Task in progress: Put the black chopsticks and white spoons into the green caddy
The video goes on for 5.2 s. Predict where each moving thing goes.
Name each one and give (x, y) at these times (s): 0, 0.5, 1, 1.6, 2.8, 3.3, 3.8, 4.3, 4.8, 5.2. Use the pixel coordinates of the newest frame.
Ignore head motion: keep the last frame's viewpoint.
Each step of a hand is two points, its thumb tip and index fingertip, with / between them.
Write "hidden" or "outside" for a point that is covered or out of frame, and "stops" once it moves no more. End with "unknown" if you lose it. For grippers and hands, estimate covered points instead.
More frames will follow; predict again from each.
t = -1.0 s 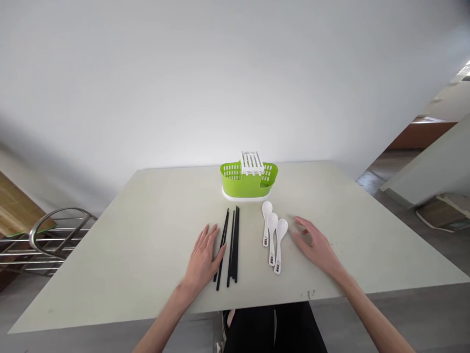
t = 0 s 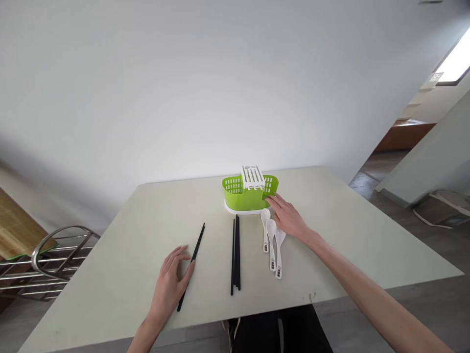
pair of black chopsticks: (192, 264) (189, 257) (202, 247) (235, 278) (235, 269) (253, 176) (233, 174) (236, 177) (229, 178) (229, 178)
left hand: (194, 265)/(191, 261) (187, 263)/(185, 263) (198, 253)/(197, 256) (239, 284)/(237, 292) (229, 281)/(229, 294) (208, 221)/(209, 231) (203, 217)/(206, 227) (205, 216)/(207, 227) stops
right hand: (277, 212)/(265, 199) (281, 224)/(272, 203) (267, 260)/(253, 246) (234, 254)/(225, 263) (255, 237)/(259, 247) (270, 153)/(280, 164) (233, 156)/(241, 160) (235, 160)/(239, 163) (232, 218)/(233, 222) (239, 255)/(241, 255)

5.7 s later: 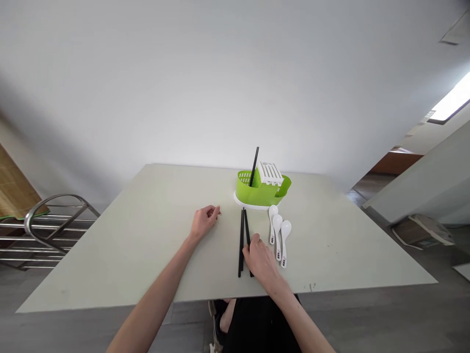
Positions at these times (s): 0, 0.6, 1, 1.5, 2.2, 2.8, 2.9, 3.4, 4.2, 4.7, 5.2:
pair of black chopsticks: (248, 239) (250, 242) (233, 239) (228, 241) (224, 248) (223, 207) (224, 204) (226, 205) (257, 149) (249, 167) (249, 169)
left hand: (220, 207)/(219, 217) (224, 211)/(223, 221) (227, 211)/(232, 217) (224, 209)/(229, 218) (224, 211)/(226, 222) (226, 212)/(225, 223) (227, 212)/(224, 222) (228, 215)/(227, 218) (222, 207)/(221, 212) stops
right hand: (249, 246)/(249, 245) (252, 251)/(252, 247) (234, 243)/(236, 247) (226, 246)/(234, 253) (231, 207)/(233, 212) (222, 177)/(227, 186) (225, 175)/(229, 184) (228, 182)/(235, 189) (268, 126)/(274, 135) (252, 148)/(254, 153) (249, 151)/(252, 154)

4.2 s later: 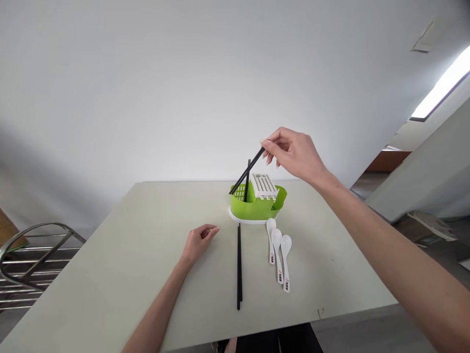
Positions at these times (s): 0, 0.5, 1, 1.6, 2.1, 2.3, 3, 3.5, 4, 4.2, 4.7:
pair of black chopsticks: (248, 170) (244, 184) (244, 185) (243, 184) stops
pair of black chopsticks: (239, 266) (239, 266) (239, 266) (239, 266) (239, 266) (239, 266) (228, 259) (224, 258) (228, 258) (214, 225) (242, 170)
left hand: (218, 229)/(217, 234) (216, 229)/(217, 236) (217, 229)/(218, 237) (217, 230)/(218, 238) (218, 230)/(218, 237) (218, 230)/(219, 237) (217, 226)/(218, 227) (218, 227)/(221, 234) (217, 229)/(214, 238) (199, 202)/(199, 210) (236, 152)/(232, 158)
right hand: (258, 146)/(265, 154) (245, 164)/(248, 169) (242, 166)/(246, 169) (242, 164)/(244, 168) (243, 222)/(247, 227) (241, 253)/(249, 257) (225, 252)/(228, 261) (220, 251)/(225, 264) (227, 262)/(235, 276) (255, 281)/(264, 294) (319, 249)/(315, 261)

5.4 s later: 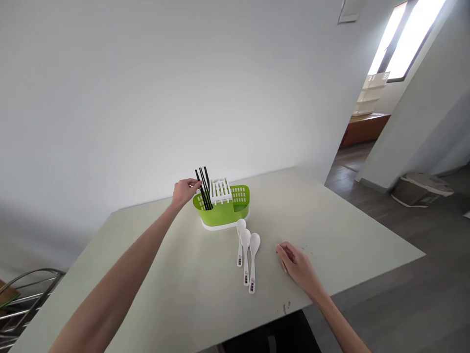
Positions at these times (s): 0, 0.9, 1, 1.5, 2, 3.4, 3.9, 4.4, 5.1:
white soup spoon: (253, 260) (256, 263) (255, 264) (211, 211) (188, 204) (205, 201) (207, 193) (198, 201) (197, 198)
left hand: (203, 183)/(201, 186) (182, 252)/(182, 261) (181, 252)/(181, 261) (179, 257)/(181, 266) (180, 260)/(181, 268) (180, 252)/(182, 259) (205, 195)/(208, 187) (191, 201)/(201, 199) (186, 201)/(198, 197)
right hand: (278, 248)/(280, 261) (255, 242)/(260, 245) (255, 242)/(263, 248) (217, 189)/(229, 196) (186, 196)/(195, 196) (254, 242)/(257, 241) (255, 239)/(256, 239) stops

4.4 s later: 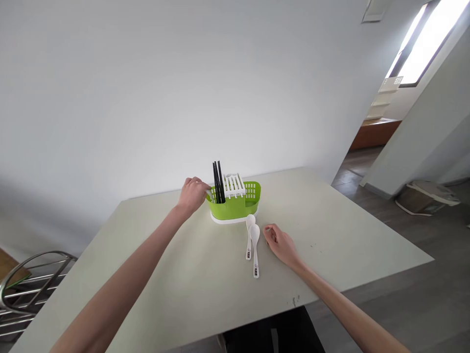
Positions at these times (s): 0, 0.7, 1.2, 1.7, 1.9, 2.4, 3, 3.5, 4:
white soup spoon: (256, 248) (256, 248) (256, 248) (257, 237) (236, 200) (205, 198) stops
left hand: (202, 191)/(212, 191) (197, 191)/(208, 188) (192, 195)/(197, 184) (161, 235)/(163, 231) (161, 236)/(163, 232) (163, 239)/(168, 235) stops
right hand: (265, 230)/(264, 233) (264, 230)/(264, 234) (260, 229)/(261, 231) (261, 215)/(266, 224) (245, 182)/(251, 189) (206, 192)/(212, 195) (209, 203)/(204, 196) (215, 222)/(217, 220) (249, 229)/(254, 227)

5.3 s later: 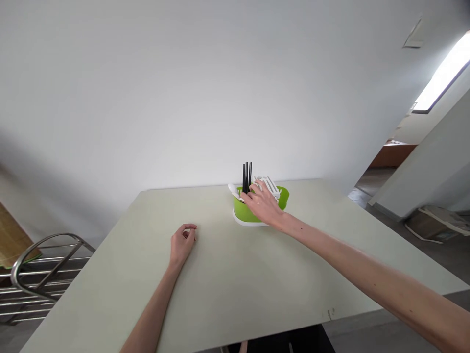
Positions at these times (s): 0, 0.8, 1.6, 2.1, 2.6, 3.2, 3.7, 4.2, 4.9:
green utensil caddy: (258, 207) (263, 204) (284, 195) (311, 189) (325, 187) stops
white soup spoon: (245, 198) (326, 182) stops
left hand: (194, 230)/(196, 229) (195, 229)/(196, 228) (195, 230)/(195, 228) (196, 229)/(196, 228) (196, 229)/(196, 228) (198, 230)/(197, 228) (277, 229)/(239, 181) (321, 190)/(285, 158) (378, 150)/(361, 135)
right hand: (249, 199)/(242, 199) (283, 217)/(276, 204) (303, 216)/(291, 201) (329, 210)/(320, 193) (303, 230)/(304, 218) (296, 234)/(296, 222) (294, 240)/(293, 226) stops

